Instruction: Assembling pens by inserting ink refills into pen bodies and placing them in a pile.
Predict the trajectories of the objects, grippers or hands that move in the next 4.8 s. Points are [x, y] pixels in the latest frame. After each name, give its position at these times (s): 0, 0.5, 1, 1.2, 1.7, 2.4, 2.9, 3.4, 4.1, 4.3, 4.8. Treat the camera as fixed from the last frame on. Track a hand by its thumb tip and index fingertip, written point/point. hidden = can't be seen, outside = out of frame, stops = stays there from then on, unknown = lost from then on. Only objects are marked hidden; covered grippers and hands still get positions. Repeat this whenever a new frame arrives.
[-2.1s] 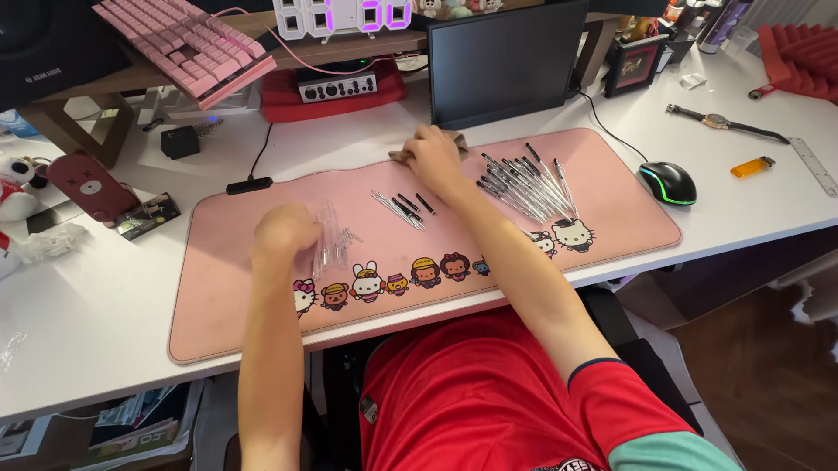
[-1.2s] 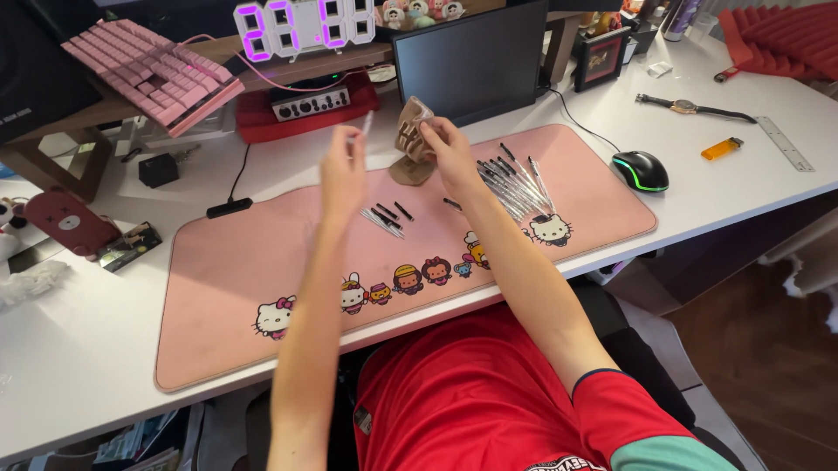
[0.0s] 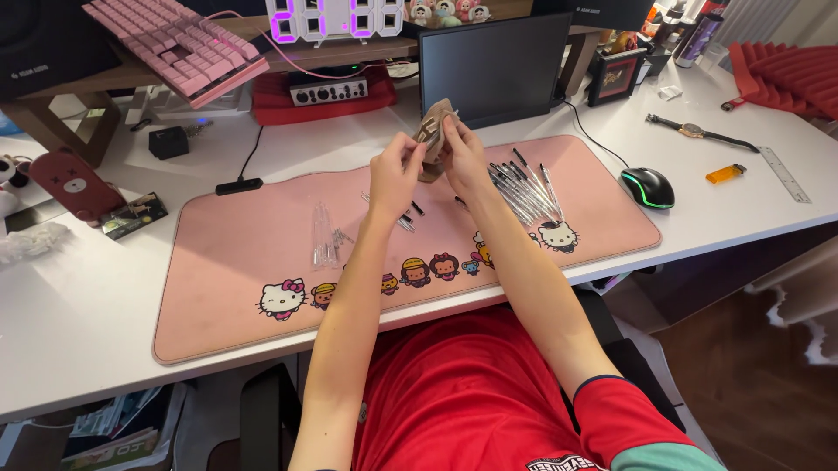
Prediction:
clear pen barrel: [427, 139] [426, 143] [425, 142] [425, 143] [428, 135] [426, 142] [426, 140] [428, 136] [426, 141] [421, 149] [393, 134]
left hand: [424, 145]/[420, 156] [427, 148]/[422, 146] [417, 137]/[419, 155] [419, 145]/[418, 152] [425, 154]/[419, 149] [415, 139]/[419, 153] [426, 141]/[424, 150] [425, 154]/[422, 145] [422, 142]/[421, 139] [431, 152]/[427, 134] [389, 129]/[400, 124]
right hand: [445, 117]/[437, 126] [456, 116]/[448, 117] [453, 115]/[445, 114] [452, 118]/[443, 119] [432, 128]/[425, 135] [451, 116]/[441, 120] [457, 118]/[447, 123] [431, 128]/[424, 136] [447, 121]/[442, 132] [449, 123]/[440, 130] [452, 119]/[441, 121]

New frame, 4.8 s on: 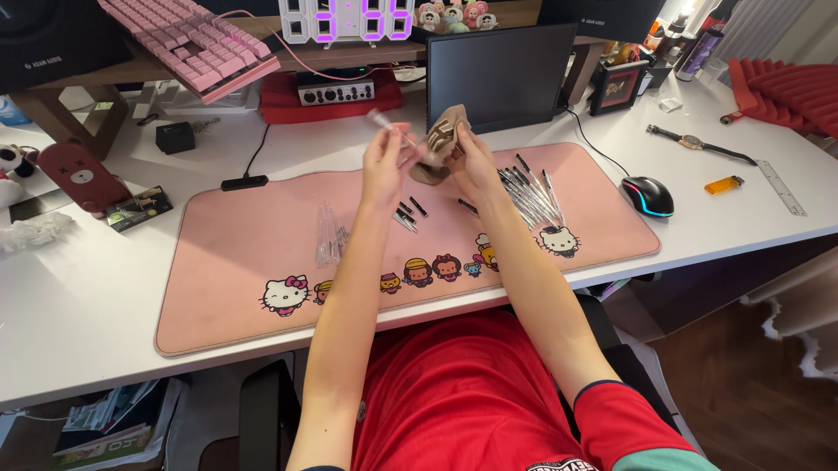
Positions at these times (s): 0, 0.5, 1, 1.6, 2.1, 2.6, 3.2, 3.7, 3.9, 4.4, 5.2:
clear pen barrel: [401, 135] [429, 145] [430, 146] [432, 143] [435, 145] [435, 140] [436, 135] [440, 140] stops
left hand: [397, 130]/[408, 125] [429, 146]/[420, 147] [433, 153]/[427, 153] [430, 149]/[428, 149] [435, 152]/[431, 155] [429, 152]/[429, 155] [429, 150]/[428, 152] [431, 151]/[431, 151] [425, 148]/[424, 146] [432, 151]/[430, 156] [424, 151]/[426, 157]
right hand: [459, 122]/[448, 124] [447, 129]/[438, 130] [448, 126]/[440, 127] [441, 129]/[435, 134] [455, 124]/[445, 126] [449, 125]/[441, 125] [441, 129]/[434, 131] [468, 120]/[457, 118] [470, 120]/[460, 116] [465, 116]/[458, 128] [462, 121]/[455, 129]

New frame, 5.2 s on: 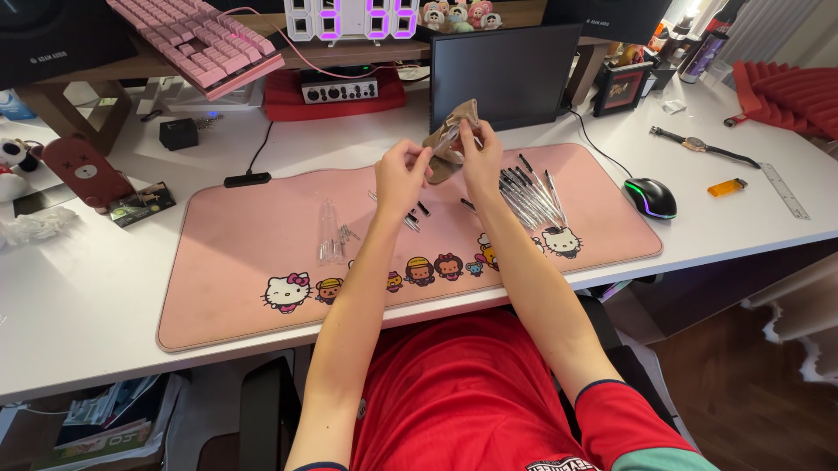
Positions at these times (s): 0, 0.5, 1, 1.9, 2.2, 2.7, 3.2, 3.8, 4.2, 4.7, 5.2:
brown cloth: [450, 136] [449, 139] [438, 142] [435, 134] [439, 134] [448, 136] [447, 137] [426, 156] [441, 152] [445, 150] [414, 171]
clear pen barrel: [440, 143] [425, 140] [406, 129] [429, 145] [431, 145] [431, 148] [432, 149] [417, 129] [393, 124] [391, 123] [284, 72]
left hand: [427, 150]/[429, 156] [428, 145]/[423, 139] [400, 125]/[401, 122] [430, 141]/[432, 144] [434, 146]/[436, 153] [436, 154]/[425, 151] [434, 151]/[429, 152] [412, 136]/[410, 139] [388, 131]/[390, 129] [388, 137]/[386, 122] [283, 100]/[286, 85]
right hand: [465, 120]/[459, 128] [461, 122]/[456, 133] [449, 124]/[445, 132] [439, 126]/[436, 143] [445, 127]/[440, 141] [461, 118]/[454, 130] [455, 118]/[451, 132] [426, 151]/[429, 132] [410, 184]/[410, 176] [414, 179]/[412, 170] [416, 162]/[417, 158]

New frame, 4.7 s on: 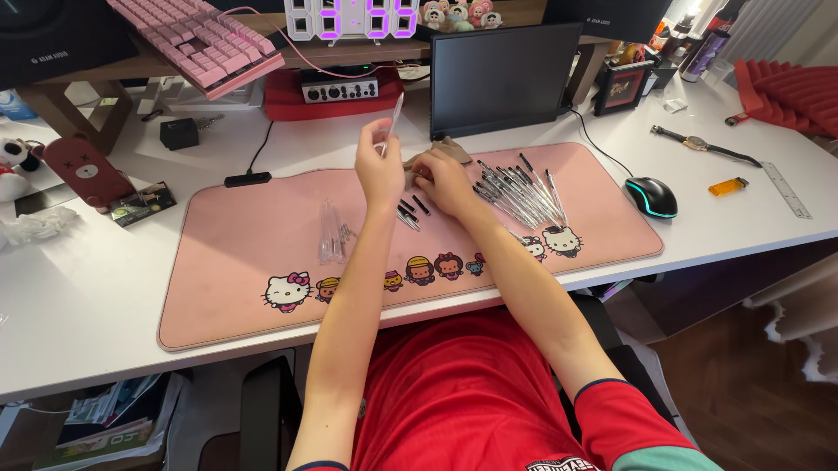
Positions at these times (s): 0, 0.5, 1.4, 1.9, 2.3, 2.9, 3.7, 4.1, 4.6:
brown cloth: [448, 152] [418, 173] stops
clear pen barrel: [393, 124] [286, 73] [292, 131] [300, 130] [303, 133] [364, 162] [390, 189] stops
left hand: [390, 138]/[388, 123] [285, 102]/[287, 86] [282, 120]/[296, 118] [294, 120]/[304, 119] [296, 123]/[308, 124] [363, 162]/[369, 141] [388, 191]/[398, 172] stops
right hand: [416, 180]/[414, 171] [418, 163]/[419, 159] [368, 215]/[369, 209] [363, 223]/[366, 221] [373, 220]/[376, 210] [413, 154]/[397, 145] [422, 148]/[421, 144] [416, 151]/[416, 146] [412, 156]/[408, 152]

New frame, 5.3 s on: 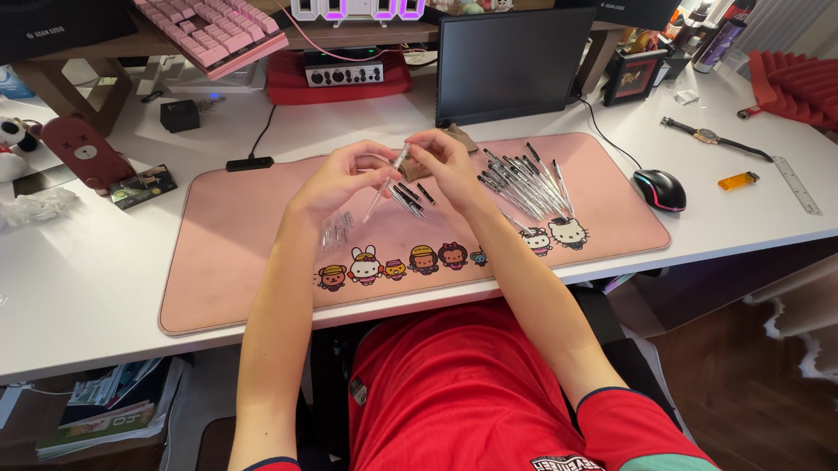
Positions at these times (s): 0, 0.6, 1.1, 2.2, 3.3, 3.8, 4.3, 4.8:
brown cloth: [419, 165] [419, 165] [419, 165] [419, 165] [419, 165] [421, 159] [435, 129] [443, 116]
clear pen barrel: [388, 178] [385, 177] [381, 176] [371, 216] [373, 206] stops
thin ink refill: hidden hidden hidden hidden [381, 149] [340, 107] [396, 111] [437, 125]
left hand: [390, 178]/[397, 157] [387, 174]/[392, 152] [384, 168]/[396, 147] [367, 202]/[371, 197] [377, 146]/[383, 154] [335, 104]/[347, 111] [397, 118]/[394, 110] [436, 133]/[438, 138]
right hand: [410, 147]/[406, 140] [403, 153]/[399, 140] [402, 158]/[393, 136] [395, 202]/[403, 196] [385, 161]/[393, 163] [416, 173]/[413, 159] [424, 127]/[426, 126] [439, 122]/[433, 129]

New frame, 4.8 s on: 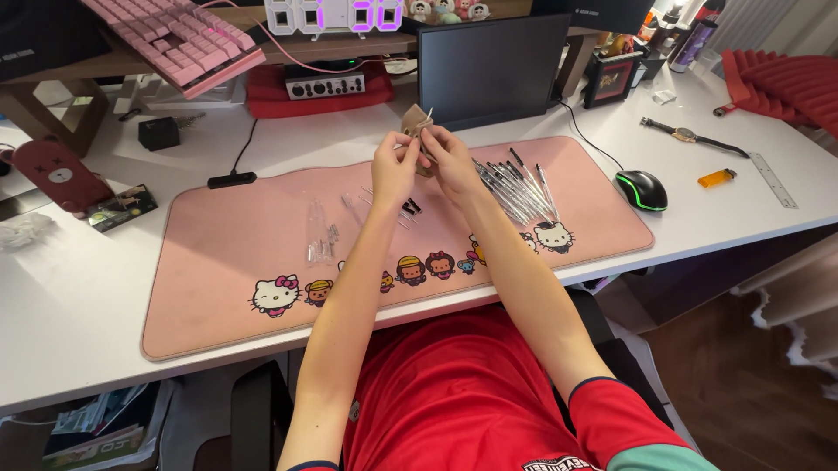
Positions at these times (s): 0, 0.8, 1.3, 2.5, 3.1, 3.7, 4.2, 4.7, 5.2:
brown cloth: [415, 128] [423, 137] [432, 137] [408, 150] [410, 145] [406, 150] [414, 142] [413, 139] [429, 129]
thin ink refill: [419, 132] [418, 144] [419, 140] [391, 134] [367, 125] [386, 129] [376, 128] [414, 137] [396, 127]
left hand: [418, 140]/[420, 145] [422, 150]/[418, 152] [412, 151]/[414, 154] [396, 137]/[395, 134] [365, 122]/[364, 120] [389, 129]/[389, 126] [377, 124]/[379, 126] [418, 146]/[414, 147] [397, 135]/[394, 137]
right hand: [420, 129]/[415, 136] [430, 123]/[429, 140] [443, 116]/[441, 131] [403, 153]/[406, 152] [412, 140]/[414, 143] [405, 148]/[407, 151] [417, 133]/[418, 138] [418, 132]/[415, 140] [442, 103]/[441, 99]

